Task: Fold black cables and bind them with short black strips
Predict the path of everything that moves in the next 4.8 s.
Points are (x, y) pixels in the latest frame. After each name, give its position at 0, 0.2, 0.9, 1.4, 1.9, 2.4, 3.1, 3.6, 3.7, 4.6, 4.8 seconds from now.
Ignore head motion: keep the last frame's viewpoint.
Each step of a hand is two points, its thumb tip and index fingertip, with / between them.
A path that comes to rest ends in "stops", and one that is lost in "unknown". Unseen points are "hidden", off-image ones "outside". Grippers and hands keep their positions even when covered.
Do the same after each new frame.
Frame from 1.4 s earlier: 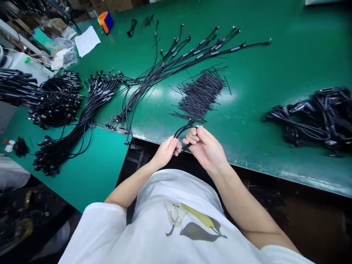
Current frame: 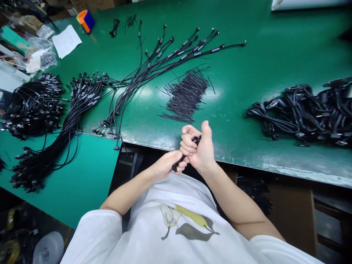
black cable: (185, 153) (186, 149) (166, 135) (169, 135) (175, 133) (182, 138) (184, 141) (180, 131) (180, 132) (178, 130) (175, 128)
short black tie strip: hidden hidden hidden (196, 113) (172, 136) (173, 143) (175, 143) (174, 135) stops
left hand: (185, 151)/(185, 162) (185, 152)/(180, 162) (165, 137)/(168, 145) (168, 136)/(172, 140) (173, 135)/(177, 128) (175, 146)/(181, 145) (174, 145)/(180, 140) (172, 136)/(176, 130) (172, 137)/(177, 131) (170, 132)/(177, 131) (170, 131)/(179, 130)
right hand: (209, 118)/(185, 134) (199, 121)/(187, 133) (185, 120)/(188, 121) (196, 114)/(198, 116) (178, 142)/(178, 144) (178, 148)/(174, 147) (179, 150)/(181, 153) (180, 140)/(180, 144) (181, 140)/(180, 144) (173, 138)/(175, 145) (173, 136)/(175, 142)

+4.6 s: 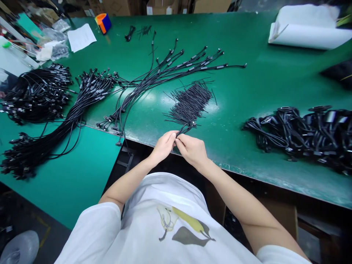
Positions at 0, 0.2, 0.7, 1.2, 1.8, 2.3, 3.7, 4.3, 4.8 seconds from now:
black cable: (182, 132) (180, 129) (173, 150) (178, 144) (185, 142) (189, 153) hidden hidden hidden
black cable: hidden hidden hidden hidden hidden hidden (137, 93) (162, 54) (172, 139)
short black tie strip: (177, 136) (178, 135) (172, 151) (176, 148) (180, 146) hidden hidden hidden hidden
left hand: (174, 133)/(180, 133) (175, 132)/(184, 132) (177, 142)/(186, 144) (173, 139)/(179, 152) (176, 150)/(185, 139) (186, 152)/(194, 141) (123, 133)/(125, 125) (104, 136)/(109, 144) (163, 145)/(167, 147)
right hand: (177, 139)/(177, 146) (178, 137)/(178, 143) (177, 152)/(178, 157) (180, 144)/(179, 152) (178, 146)/(181, 152) (190, 158)/(187, 159) (182, 118)/(180, 107) unknown

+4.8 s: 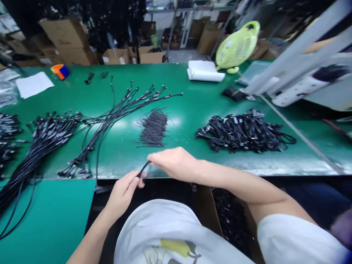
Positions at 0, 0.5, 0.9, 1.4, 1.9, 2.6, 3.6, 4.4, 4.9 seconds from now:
black cable: (143, 169) (154, 159) (135, 150) (146, 162) (152, 157) (161, 168) (163, 171) (163, 175) (170, 183)
left hand: (136, 178)/(142, 177) (127, 171)/(134, 178) (116, 159)/(124, 154) (138, 166)/(147, 173) (141, 160)/(145, 170) (161, 176)/(164, 175) (162, 171)/(166, 183) (165, 169)/(170, 180) (170, 178)/(174, 186)
right hand: (153, 168)/(153, 167) (184, 147)/(182, 142) (180, 170)/(176, 169) (154, 161)/(153, 160) (164, 153)/(163, 165) (169, 141)/(157, 149) (169, 144)/(162, 158) (166, 146)/(165, 155) (173, 144)/(169, 160)

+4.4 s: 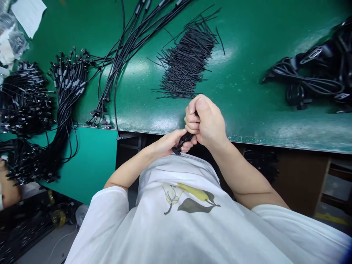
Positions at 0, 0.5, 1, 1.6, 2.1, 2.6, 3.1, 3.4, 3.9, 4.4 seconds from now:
black cable: (186, 137) (194, 148) (194, 128) (168, 116) (178, 115) (186, 121) (187, 124) (180, 113) (176, 118) (199, 118)
short black tie strip: hidden hidden hidden (208, 75) (173, 121) hidden hidden hidden hidden hidden
left hand: (191, 128)/(194, 142) (195, 144)/(199, 151) (191, 134)/(191, 142) (169, 119)/(173, 124) (177, 123)/(183, 118) (181, 129)/(186, 126) (189, 130)/(184, 135) (181, 121)/(181, 117) (178, 137)/(184, 138) unknown
right hand: (199, 95)/(194, 111) (214, 91)/(198, 117) (201, 97)/(190, 111) (210, 82)/(212, 83) (183, 128)/(180, 129) (177, 139)/(179, 136) (178, 137)/(184, 133) (179, 123)/(181, 126) (184, 127)/(189, 133) (202, 120)/(204, 126)

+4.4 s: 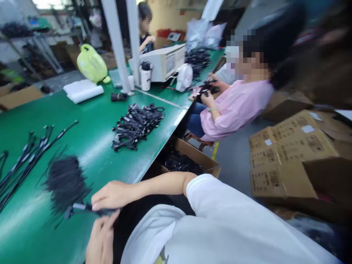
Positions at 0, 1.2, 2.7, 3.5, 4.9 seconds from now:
black cable: (91, 209) (94, 211) (102, 195) (136, 128) (96, 202)
short black tie strip: hidden (97, 207) (104, 194) hidden (97, 200)
right hand: (93, 209)/(101, 208) (105, 200)/(104, 198) (112, 193)/(108, 189) (131, 130)/(133, 129) (104, 193)/(97, 191)

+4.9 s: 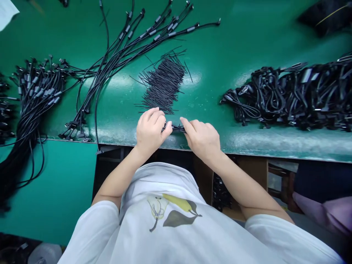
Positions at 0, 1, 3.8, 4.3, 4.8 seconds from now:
black cable: hidden hidden (109, 132) (116, 120) (115, 117)
left hand: (171, 123)/(166, 125) (109, 128)/(99, 115) (84, 144)/(98, 150) (85, 129)/(96, 133) (87, 127)/(96, 124)
right hand: (185, 129)/(179, 120) (256, 99)/(277, 82) unknown

